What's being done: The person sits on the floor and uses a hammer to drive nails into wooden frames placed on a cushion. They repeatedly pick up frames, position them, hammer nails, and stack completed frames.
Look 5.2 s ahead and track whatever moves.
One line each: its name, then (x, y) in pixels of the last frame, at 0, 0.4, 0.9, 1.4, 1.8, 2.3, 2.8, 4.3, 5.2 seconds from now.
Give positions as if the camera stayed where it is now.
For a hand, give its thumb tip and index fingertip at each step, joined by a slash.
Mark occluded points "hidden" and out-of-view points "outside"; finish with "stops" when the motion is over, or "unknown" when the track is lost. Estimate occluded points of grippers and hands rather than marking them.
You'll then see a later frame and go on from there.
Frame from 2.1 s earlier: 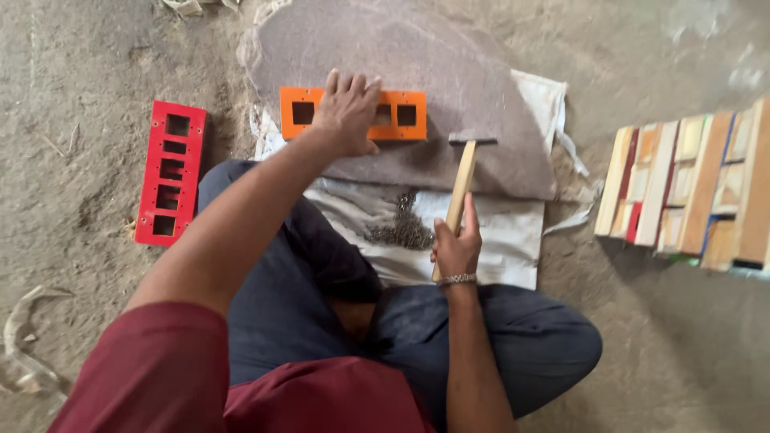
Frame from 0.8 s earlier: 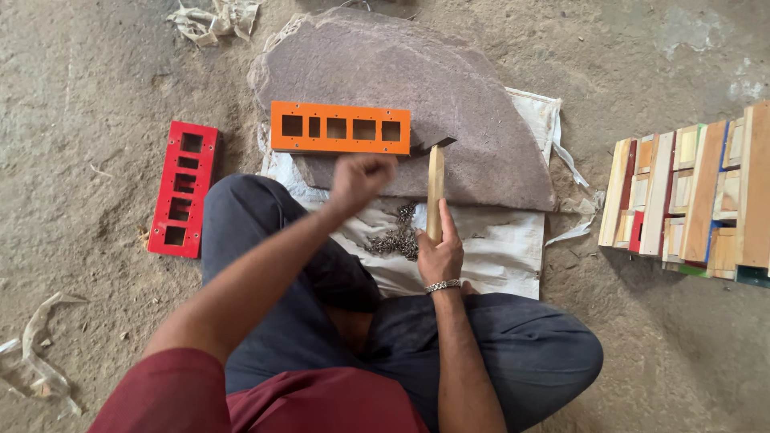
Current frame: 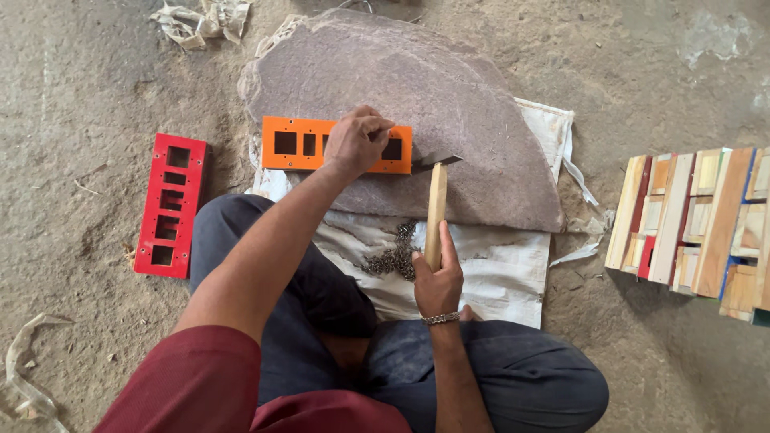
wooden-handled hammer: (436, 208) (431, 200) (419, 171) (416, 172) (425, 163) (422, 171) (426, 176) (461, 226) (480, 235)
left hand: (386, 131)/(390, 126) (392, 128)/(395, 128) (392, 130)/(386, 101) (393, 129)/(382, 99) (392, 130)/(382, 98) (392, 129)/(382, 98) (390, 130)/(382, 97) (382, 115)/(378, 83) (399, 263)/(405, 242)
right hand: (416, 252)/(446, 220) (415, 256)/(442, 221) (411, 229)/(432, 189) (414, 227)/(435, 191) (415, 227)/(437, 188) (415, 228)/(435, 190) (418, 228)/(440, 192) (438, 265)/(471, 234) (461, 244)/(479, 230)

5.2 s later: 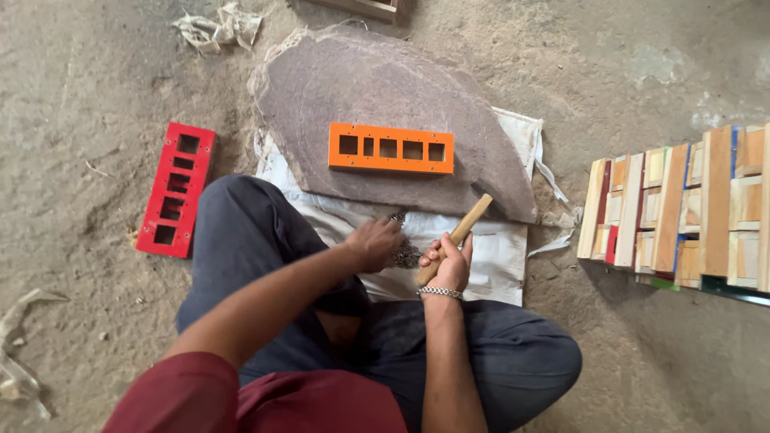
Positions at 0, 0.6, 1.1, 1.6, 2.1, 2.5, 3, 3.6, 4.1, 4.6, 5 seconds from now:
wooden-handled hammer: (463, 227) (461, 224) (460, 223) (461, 223) (460, 226) (459, 231) (462, 230) (403, 186) (388, 170) (386, 154) (389, 162)
left hand: (388, 257)/(394, 238) (397, 255)/(394, 254) (392, 257)/(393, 247) (400, 250)/(395, 248) (406, 230)/(400, 227) (349, 132)/(354, 133) (358, 131)/(360, 131) (361, 130)/(365, 130) (360, 129)/(365, 114) (360, 132)/(356, 101) (354, 133)/(346, 99)
right hand: (446, 235)/(462, 225) (442, 231)/(461, 220) (443, 230)/(460, 221) (442, 229)/(461, 219) (443, 230)/(460, 220) (446, 235)/(457, 225) (444, 239)/(472, 229) (394, 242)/(418, 208) (389, 227)/(405, 192) (387, 211)/(402, 175) (393, 219)/(410, 181)

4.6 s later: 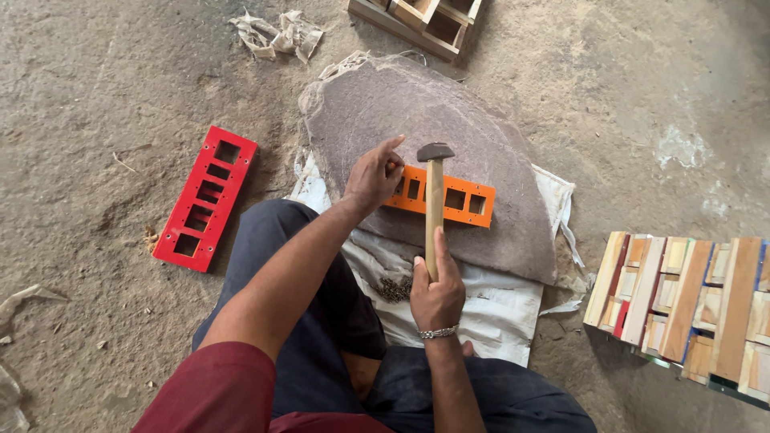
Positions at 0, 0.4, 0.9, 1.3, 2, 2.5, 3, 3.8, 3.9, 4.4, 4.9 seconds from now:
wooden-handled hammer: (433, 204) (433, 211) (429, 211) (425, 207) (473, 273) (476, 280) stops
wooden frame with orange faceplate: (433, 194) (433, 194) (433, 194) (433, 194) (435, 197) (442, 258) (398, 240) outside outside outside hidden
left hand: (400, 167)/(403, 137) (393, 167)/(393, 132) (386, 161)/(388, 138) (386, 160)/(386, 138) (402, 212)/(425, 165) (409, 294)/(403, 238) (379, 233)/(391, 233) (384, 228)/(395, 225) (386, 229)/(397, 226) (392, 233)/(400, 225) (404, 251)/(399, 261)
right hand: (419, 257)/(443, 226) (424, 266)/(447, 231) (412, 249)/(435, 222) (417, 244)/(441, 216) (449, 281)/(469, 276) (428, 275)/(450, 265) (379, 292)/(394, 273) outside outside outside (469, 282)/(493, 279)

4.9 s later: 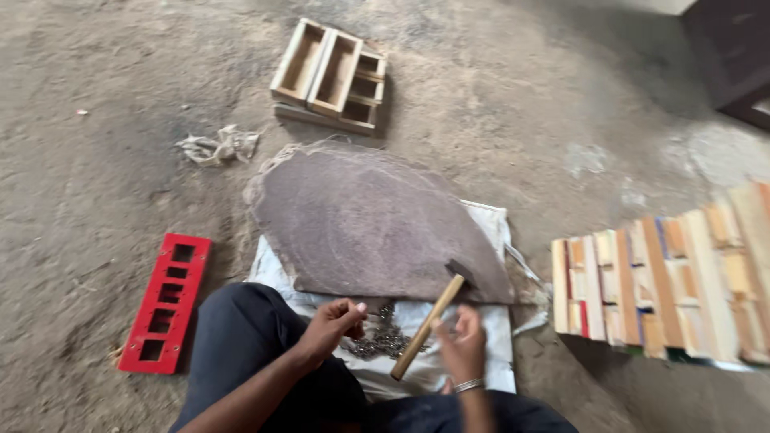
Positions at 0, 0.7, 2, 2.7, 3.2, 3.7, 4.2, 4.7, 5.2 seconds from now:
wooden-handled hammer: (433, 319) (430, 319) (448, 312) (433, 284) (417, 325) (390, 274) (382, 281) (441, 294) (436, 297)
open plain wooden frame: (336, 73) (336, 73) (332, 230) (338, 238) (337, 237) (389, 242) (390, 243) (368, 242) (368, 242)
left hand: (365, 306)/(364, 317) (319, 123)/(330, 98) (336, 236)/(347, 213) (332, 236)/(340, 222) (297, 239)/(314, 210) (343, 261)/(335, 237) (344, 261)/(336, 237) (323, 243)/(304, 229) (197, 312)/(152, 292)
right hand: (433, 321)/(455, 313) (394, 330)/(407, 330) (435, 305)/(428, 306) (411, 315)/(429, 296) (392, 345)/(404, 337) (380, 334)/(394, 316) (368, 329)/(386, 321) (431, 302)/(435, 296) (417, 308)/(440, 300)

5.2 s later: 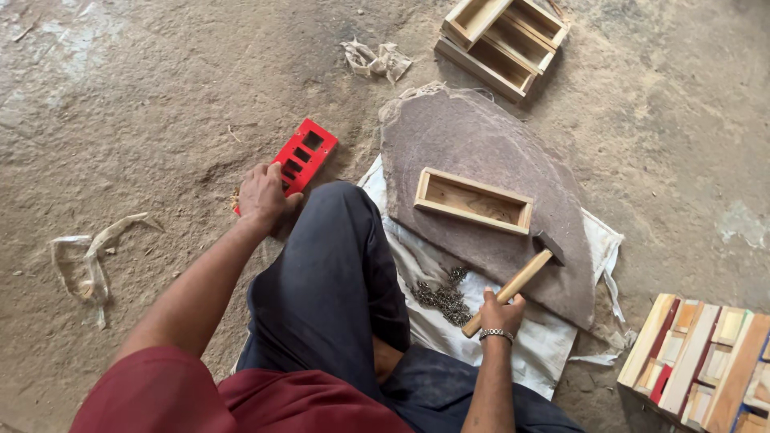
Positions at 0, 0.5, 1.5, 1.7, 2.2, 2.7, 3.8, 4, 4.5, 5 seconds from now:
open plain wooden frame: (474, 202) (474, 202) (454, 209) (456, 210) (458, 211) (459, 207) stops
red faceplate with cutouts: (286, 170) (431, 125) (459, 200) stops
left hand: (305, 197)/(278, 164) (404, 167)/(401, 135) (421, 206)/(412, 171) (404, 211)/(414, 147) (401, 191)/(425, 164) (419, 204)/(412, 183) (436, 309)/(438, 305) (439, 309)/(435, 305) (466, 232)/(469, 234) (496, 205)/(501, 203)
right hand: (485, 288)/(510, 293) (486, 290)/(518, 296) (470, 251)/(520, 237) (484, 253)/(527, 205) (491, 257)/(514, 203) (478, 246)/(532, 217) (467, 305)/(516, 303) (474, 305)/(511, 303) (480, 297)/(515, 298) (482, 294)/(509, 297)

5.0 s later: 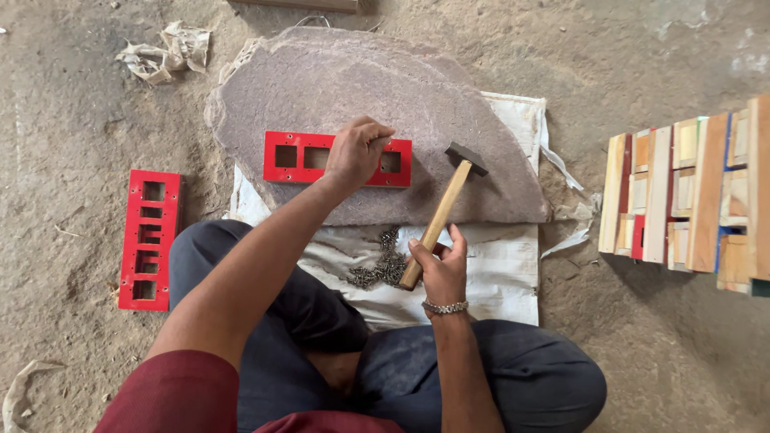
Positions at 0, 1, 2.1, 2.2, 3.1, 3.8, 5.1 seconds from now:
wooden-handled hammer: (442, 213) (423, 186) (409, 184) (412, 186) (456, 157) (450, 222) (468, 240)
left hand: (384, 140)/(389, 134) (390, 145)/(394, 144) (389, 146)/(384, 109) (390, 145)/(383, 105) (380, 141)/(377, 109) (369, 135)/(361, 91) (396, 275)/(396, 275)
right hand: (414, 243)/(449, 225) (421, 249)/(447, 213) (415, 248)/(435, 215) (413, 248)/(433, 211) (438, 238)/(468, 216) (450, 259)/(480, 227) (460, 244)/(466, 226)

